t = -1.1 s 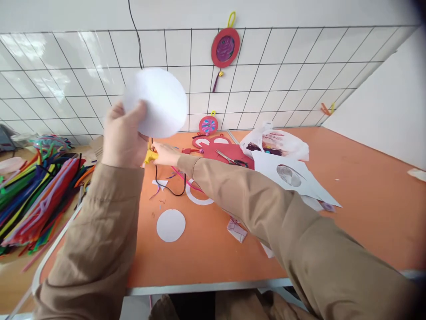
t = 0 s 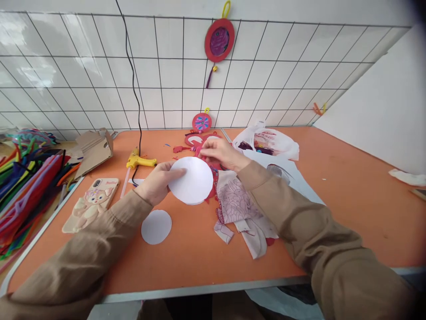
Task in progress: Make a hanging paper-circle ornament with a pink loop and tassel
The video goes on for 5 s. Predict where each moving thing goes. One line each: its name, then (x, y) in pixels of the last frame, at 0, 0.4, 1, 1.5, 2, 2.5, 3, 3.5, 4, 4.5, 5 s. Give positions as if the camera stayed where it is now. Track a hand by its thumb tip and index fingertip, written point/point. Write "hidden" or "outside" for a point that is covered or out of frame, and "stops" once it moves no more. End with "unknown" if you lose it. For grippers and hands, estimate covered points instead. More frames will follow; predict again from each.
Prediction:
white paper circle: (191, 180) (203, 187) (216, 182) (219, 184) (217, 184) (213, 185) (209, 184) (207, 182) (204, 180) stops
pink pipe-cleaner loop: hidden (224, 135) (228, 157) (226, 161) (221, 161) (219, 163) (214, 164) (210, 155) (209, 154) stops
left hand: (193, 168)/(193, 168) (206, 175)/(205, 177) (219, 169)/(220, 171) (222, 171)/(224, 175) (219, 172)/(223, 171) (219, 169)/(222, 169) (222, 167)/(217, 172) (216, 162)/(213, 169) (216, 164)/(211, 170) stops
right hand: (198, 153)/(202, 155) (217, 141)/(229, 140) (223, 150)/(227, 149) (218, 153)/(220, 154) (214, 153)/(216, 154) (213, 155)/(214, 157) (208, 159)/(208, 161) (206, 158)/(198, 146) (206, 162)/(212, 163) (206, 164)/(214, 163) (205, 165)/(207, 165)

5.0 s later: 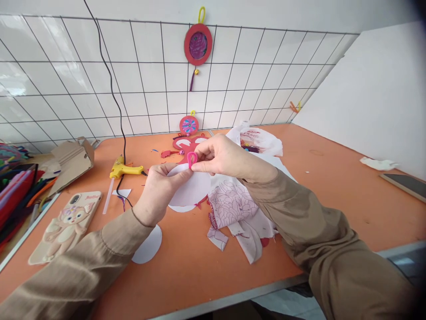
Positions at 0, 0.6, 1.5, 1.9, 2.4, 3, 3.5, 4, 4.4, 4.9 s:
white paper circle: (189, 185) (193, 188) (191, 202) (180, 188) (188, 183) (191, 193) (191, 194) (192, 197) (190, 194) (189, 191)
pink pipe-cleaner loop: (192, 159) (191, 155) (196, 165) (202, 161) (192, 153) (188, 161) (188, 164) (188, 166) (189, 161) (188, 161)
left hand: (201, 171)/(195, 176) (199, 168)/(196, 177) (195, 175)/(197, 181) (190, 163)/(192, 172) (192, 169)/(188, 175) (197, 173)/(195, 182) (198, 178)/(198, 182) (199, 180)/(197, 187) (196, 173)/(189, 184) (198, 173)/(191, 181)
right hand: (191, 169)/(194, 169) (189, 166)/(198, 168) (193, 175)/(184, 170) (197, 170)/(195, 172) (191, 156)/(192, 157) (189, 160)/(200, 168) (190, 163)/(197, 170) (190, 166)/(195, 174) (187, 155)/(193, 164) (187, 170)/(193, 170)

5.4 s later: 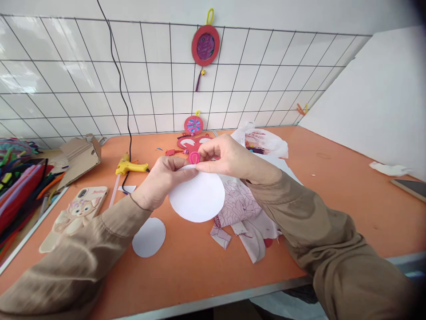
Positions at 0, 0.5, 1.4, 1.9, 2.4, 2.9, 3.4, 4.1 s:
white paper circle: (197, 194) (196, 192) (196, 190) (197, 190) (201, 186) (199, 180) (192, 168) (191, 165)
left hand: (203, 170)/(196, 179) (200, 170)/(198, 178) (206, 174)/(203, 178) (205, 177)/(203, 180) (207, 184)/(204, 182) (205, 173)/(204, 178) (197, 164)/(198, 167) (193, 163)/(197, 164)
right hand: (194, 168)/(202, 170) (191, 162)/(203, 166) (190, 158)/(199, 165) (192, 157)/(201, 164) (193, 153)/(202, 159) (193, 157)/(202, 163) (198, 151)/(204, 158) (194, 162)/(197, 163)

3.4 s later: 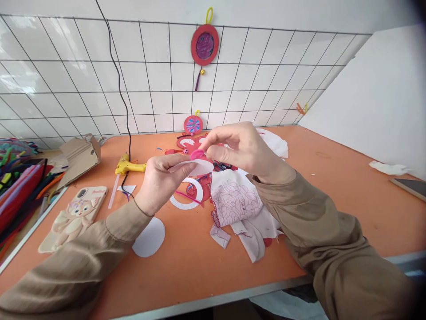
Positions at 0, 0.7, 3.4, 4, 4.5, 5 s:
white paper circle: (192, 168) (192, 165) (194, 174) (183, 167) stops
pink pipe-cleaner loop: (198, 155) (200, 158) (192, 148) (176, 150) (180, 150) (175, 152)
left hand: (197, 163)/(198, 167) (193, 163)/(197, 163) (198, 179)/(195, 175) (189, 162)/(184, 165) (182, 148)/(182, 153) (184, 159)/(179, 160)
right hand: (198, 151)/(204, 158) (194, 162)/(197, 163) (195, 132)/(196, 147) (189, 158)/(194, 162) stops

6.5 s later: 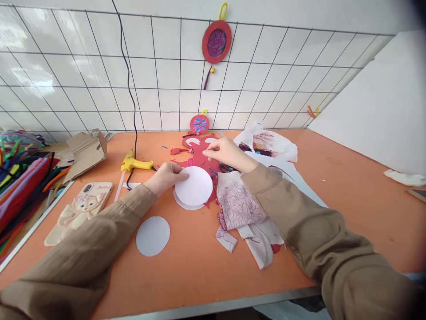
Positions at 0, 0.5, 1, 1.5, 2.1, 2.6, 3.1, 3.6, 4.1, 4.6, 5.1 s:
white paper circle: (193, 186) (193, 183) (191, 184) (191, 190) (185, 191) (184, 192) (186, 196) (187, 196) (187, 198) (193, 197) (194, 195)
pink pipe-cleaner loop: hidden hidden hidden hidden hidden (189, 161) (189, 160) (187, 160) (189, 163) (202, 176) (204, 175)
left hand: (194, 177)/(183, 181) (193, 171)/(185, 175) (185, 176)/(177, 184) (186, 179)/(180, 188) (187, 186)/(181, 191) (183, 184)/(180, 193) (184, 184)/(180, 197) (186, 184)/(183, 196) (184, 186)/(184, 197) (192, 197)/(192, 206) (192, 196)/(192, 207)
right hand: (202, 154)/(209, 161) (195, 169)/(200, 172) (206, 158)/(209, 171) (201, 177)/(217, 183) (200, 176)/(212, 188) (199, 177)/(212, 189) (203, 167)/(205, 172) (193, 151)/(192, 152) (193, 145)/(191, 145) (223, 146)/(216, 146) (264, 148)/(258, 149)

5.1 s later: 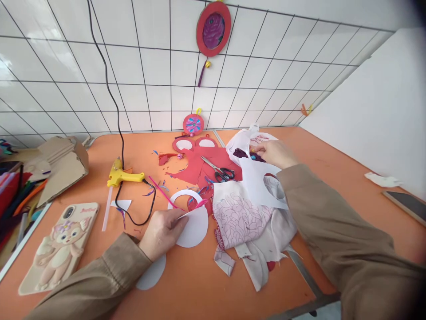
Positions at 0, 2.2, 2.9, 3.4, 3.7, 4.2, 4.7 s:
white paper circle: (190, 212) (185, 219) (185, 212) stops
pink pipe-cleaner loop: (202, 204) (191, 198) (187, 226) stops
dark purple tassel: hidden (257, 144) (190, 224) (178, 255) (181, 267) (183, 249) (184, 252)
small blue bell: (254, 157) (269, 148) (230, 185) (196, 217) (193, 218) stops
left hand: (188, 217)/(189, 227) (183, 207)/(179, 215) (189, 212)/(184, 217) (187, 234)/(185, 238) (200, 248)/(194, 253) (191, 230)/(191, 224) (189, 221)/(187, 223)
right hand: (259, 153)/(253, 154) (257, 137)/(258, 139) (186, 220)/(188, 218) (191, 205)/(185, 204) (193, 206)/(184, 209) (191, 212)/(184, 197) (190, 212)/(182, 199)

